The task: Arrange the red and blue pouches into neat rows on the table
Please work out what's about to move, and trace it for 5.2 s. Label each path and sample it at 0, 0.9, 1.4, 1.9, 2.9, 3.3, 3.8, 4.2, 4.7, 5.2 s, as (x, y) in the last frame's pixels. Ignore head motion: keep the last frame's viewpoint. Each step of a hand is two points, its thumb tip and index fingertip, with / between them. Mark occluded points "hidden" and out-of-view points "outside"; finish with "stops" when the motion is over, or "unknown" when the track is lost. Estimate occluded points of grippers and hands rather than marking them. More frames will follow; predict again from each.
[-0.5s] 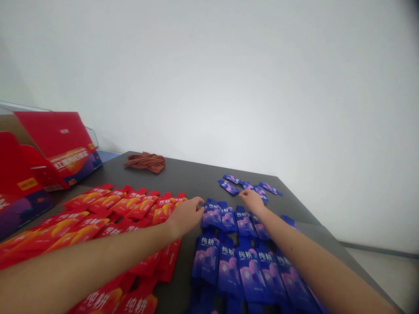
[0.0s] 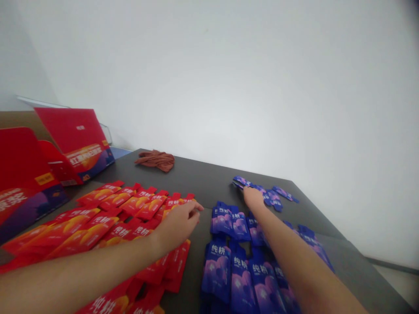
blue pouch: (240, 187) (233, 221) (237, 221) stops
blue pouch: (259, 189) (259, 189) (259, 189) (263, 196) (308, 261) (271, 227) (255, 227) stops
blue pouch: (274, 200) (274, 200) (274, 200) (274, 200) (274, 200) (274, 200) (274, 200) (274, 200) (271, 196) (276, 189)
left hand: (198, 214)/(203, 213) (197, 224)/(205, 222) (206, 225)/(206, 227) (204, 223)/(204, 224) (286, 254)/(276, 252) (243, 214)/(245, 217) (220, 211)/(223, 213) unknown
right hand: (242, 195)/(246, 192) (242, 225)/(247, 228) (271, 201)/(275, 200) unknown

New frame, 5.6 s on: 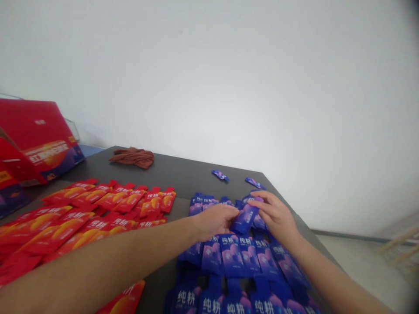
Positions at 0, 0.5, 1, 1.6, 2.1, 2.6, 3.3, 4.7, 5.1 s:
blue pouch: (246, 216) (249, 212) (246, 242) (252, 257) stops
blue pouch: (255, 183) (255, 183) (255, 183) (255, 183) (255, 183) (255, 183) (252, 183) (295, 257) (284, 261)
left hand: (244, 211)/(244, 220) (223, 204)/(228, 203) (206, 225)/(213, 223) (207, 229)/(214, 228) (187, 219)/(189, 222) (179, 227)/(182, 225) (181, 226)/(181, 225) (248, 291)/(254, 283) (216, 263)/(219, 260)
right hand: (259, 205)/(250, 200) (253, 218)/(255, 225) (251, 247)/(257, 254) (259, 258)/(268, 270) (267, 201)/(269, 203) (254, 189)/(257, 185) (253, 186)/(257, 186) (302, 269)/(290, 278) (289, 260)/(290, 272)

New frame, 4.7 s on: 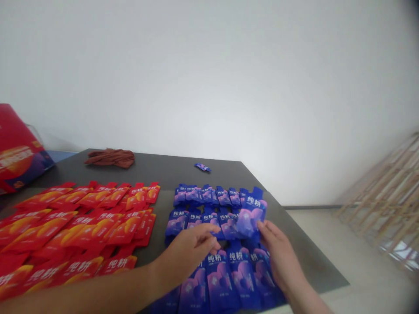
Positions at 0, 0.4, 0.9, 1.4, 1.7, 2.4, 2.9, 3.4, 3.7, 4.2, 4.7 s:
blue pouch: (251, 215) (251, 223) (243, 227) (243, 227) (243, 227) (243, 227) (243, 227) (243, 227) (243, 227) (243, 227) hidden
blue pouch: (202, 167) (202, 167) (202, 167) (202, 167) (202, 167) (202, 167) (202, 167) (201, 168) (203, 167) (204, 158) (180, 240)
left hand: (216, 240)/(222, 237) (195, 231)/(199, 231) (192, 227)/(197, 228) (189, 199)/(194, 190) (194, 210)/(201, 204) (185, 192)/(190, 186) (167, 204)/(168, 205) (169, 208)/(171, 206) (169, 207)/(170, 206) (166, 185)/(172, 177) (185, 217)/(199, 231)
right hand: (257, 222)/(252, 233) (255, 223)/(257, 232) (256, 216)/(260, 223) (213, 203)/(210, 194) (211, 208)/(206, 202) (219, 198)/(218, 195) (212, 178)/(214, 174) (202, 178)/(204, 175) (205, 176)/(206, 170) (213, 169)/(210, 155) (221, 261)/(203, 219)

